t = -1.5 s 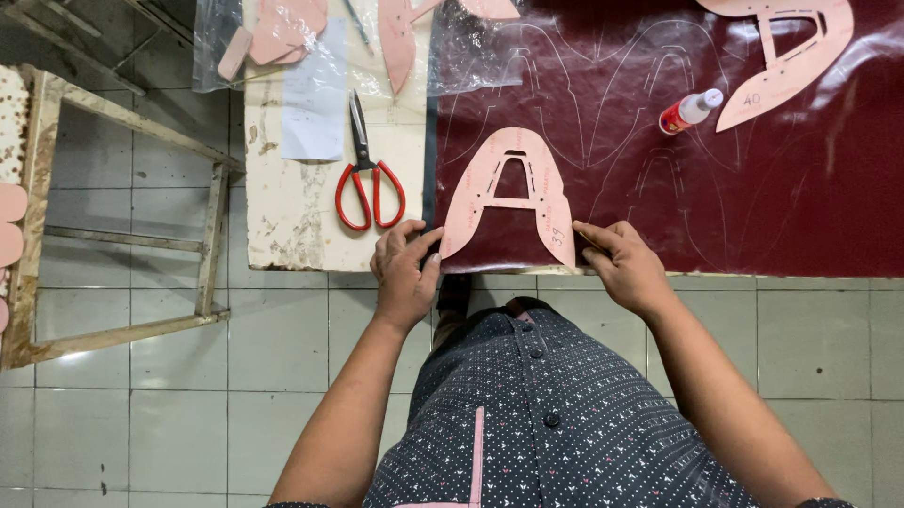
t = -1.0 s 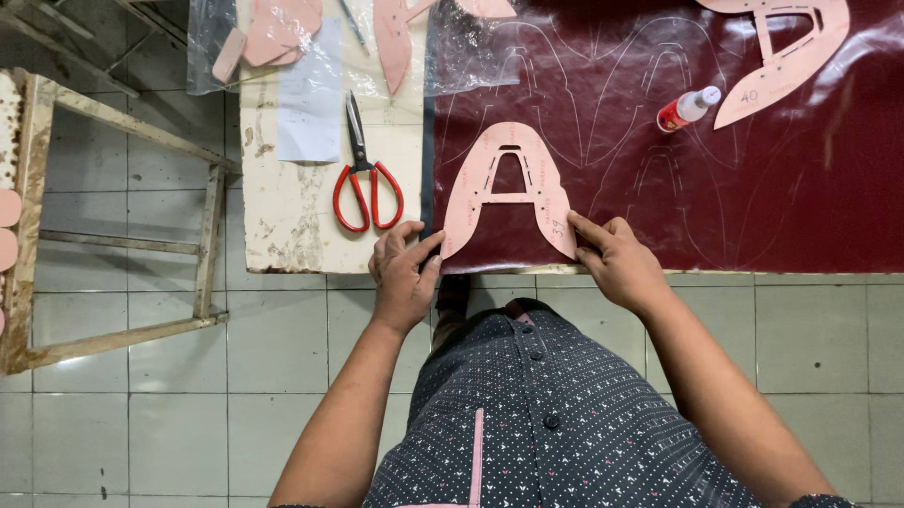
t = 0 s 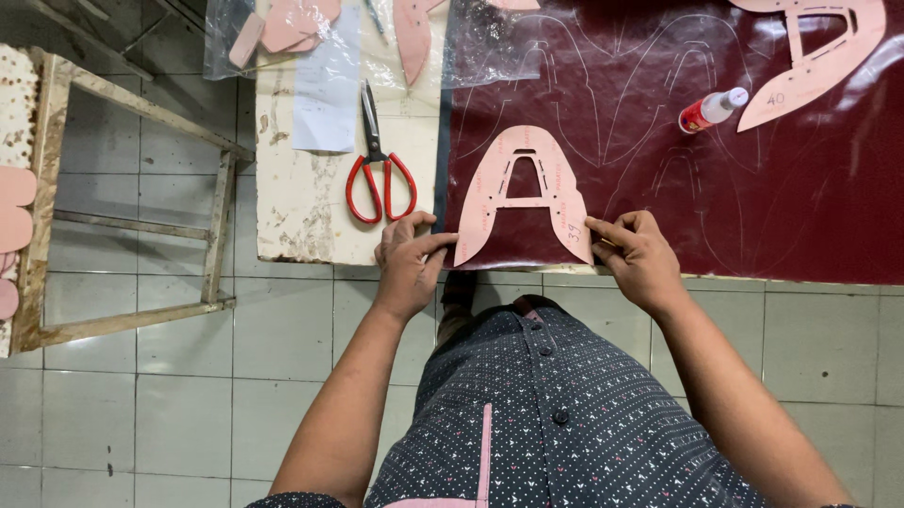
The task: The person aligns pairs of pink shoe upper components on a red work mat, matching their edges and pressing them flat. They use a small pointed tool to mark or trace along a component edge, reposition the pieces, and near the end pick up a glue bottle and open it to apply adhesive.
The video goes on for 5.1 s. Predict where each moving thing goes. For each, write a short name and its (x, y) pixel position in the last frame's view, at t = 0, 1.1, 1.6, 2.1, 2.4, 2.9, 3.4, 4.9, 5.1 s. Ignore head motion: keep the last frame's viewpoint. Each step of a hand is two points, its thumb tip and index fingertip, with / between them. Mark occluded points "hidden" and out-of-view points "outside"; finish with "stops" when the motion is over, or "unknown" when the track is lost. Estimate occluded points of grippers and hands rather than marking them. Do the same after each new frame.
left hand: (446, 253)/(456, 240) (449, 256)/(452, 235) (445, 253)/(455, 235) (447, 252)/(456, 236) (453, 260)/(454, 235) (453, 258)/(454, 235) (466, 267)/(453, 235) (442, 234)/(452, 213) (449, 239)/(455, 220)
right hand: (595, 248)/(588, 219) (588, 252)/(584, 223) (589, 252)/(585, 221) (591, 252)/(586, 221) (596, 248)/(587, 220) (595, 246)/(587, 219) (579, 238)/(593, 222) (586, 231)/(590, 219) (592, 246)/(590, 225)

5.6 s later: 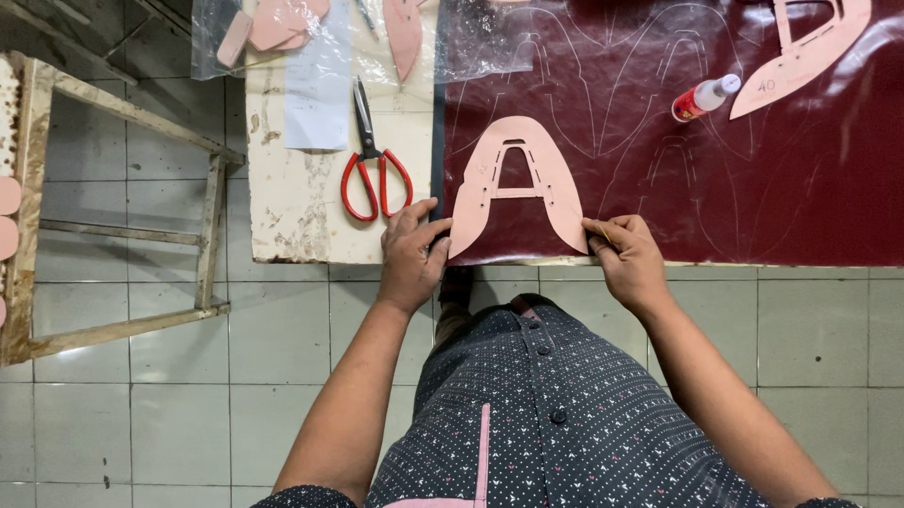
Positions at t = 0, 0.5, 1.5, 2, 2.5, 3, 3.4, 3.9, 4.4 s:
right hand: (591, 238)/(583, 218) (587, 246)/(582, 224) (601, 246)/(592, 235) (593, 254)/(584, 235) (590, 259)/(583, 239) stops

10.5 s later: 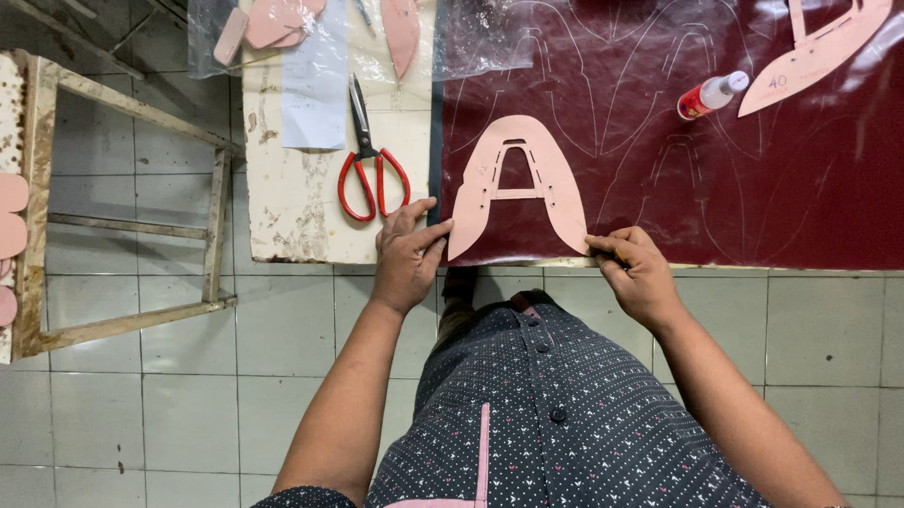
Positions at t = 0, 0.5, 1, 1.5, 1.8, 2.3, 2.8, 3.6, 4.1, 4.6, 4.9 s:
left hand: (445, 243)/(453, 227) (445, 245)/(447, 223) (448, 245)/(453, 226) (446, 246)/(453, 223) (446, 245)/(453, 221) (447, 245)/(453, 221) (446, 245)/(452, 220) (440, 235)/(445, 216) (437, 229)/(442, 213) (428, 228)/(433, 216) (422, 230)/(424, 219)
right hand: (604, 260)/(588, 240) (602, 261)/(588, 239) (602, 260)/(587, 239) (602, 259)/(587, 238) (601, 259)/(586, 236) (598, 260)/(586, 238) (597, 260)/(586, 237) (609, 249)/(604, 232) (611, 253)/(612, 244) (597, 251)/(598, 246) (597, 250)/(586, 250)

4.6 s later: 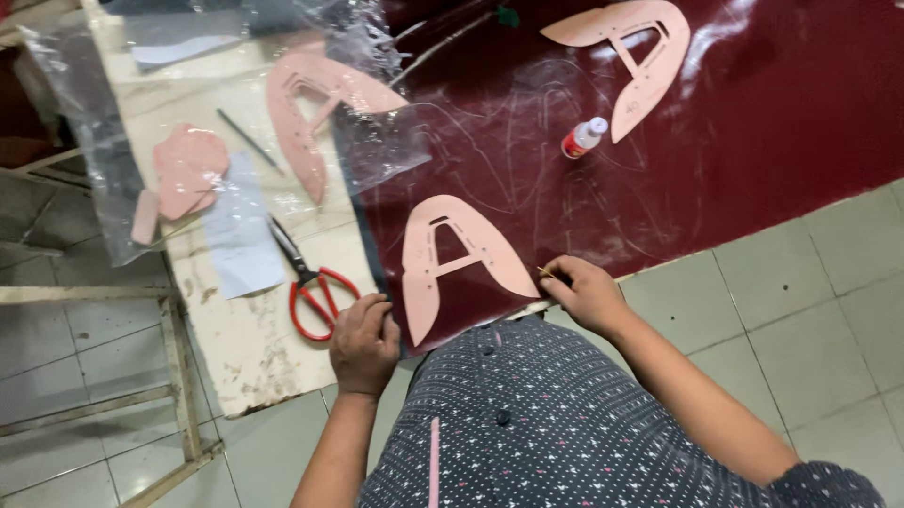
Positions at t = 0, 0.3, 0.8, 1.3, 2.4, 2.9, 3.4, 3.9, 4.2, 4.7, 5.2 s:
pink A-shaped shoe pattern marked 40: (624, 55) (624, 55) (624, 55) (624, 55) (624, 55) (643, 58) (663, 39) (599, 211) (590, 212) (582, 226) (587, 222)
small glue bottle with red label: (583, 137) (583, 137) (583, 137) (583, 137) (535, 93) stops
left hand: (388, 316)/(388, 304) (383, 320)/(381, 308) (378, 325)/(374, 313) (381, 323)/(377, 313) (377, 324)/(371, 312) (372, 323)/(365, 313) (374, 316)/(367, 306) (379, 314)/(371, 303) (394, 307)/(385, 307) (529, 302)/(520, 274) (529, 302)/(520, 274)
right hand: (546, 281)/(546, 276) (546, 281)/(537, 283) (536, 274)/(531, 277) (541, 270)/(533, 274) (511, 122)/(528, 80) (654, 119)/(688, 95) (694, 94)/(701, 86) (566, 286)/(570, 249) (633, 233)/(674, 193) (636, 265)/(647, 242) (657, 246)/(652, 227)

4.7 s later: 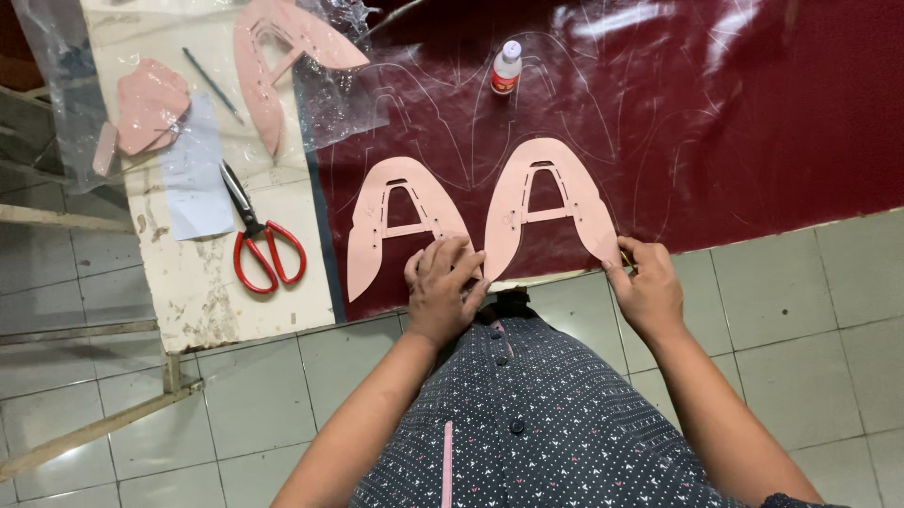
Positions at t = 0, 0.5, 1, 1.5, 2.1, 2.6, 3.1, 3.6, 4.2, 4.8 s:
right hand: (606, 264)/(622, 241) (631, 247)/(630, 226) (621, 240)/(617, 215) (622, 244)/(616, 217) (622, 246)/(612, 222) (622, 251)/(607, 224) (624, 247)/(608, 224) (625, 245)/(608, 223) (630, 248)/(608, 224) (621, 252)/(608, 223)

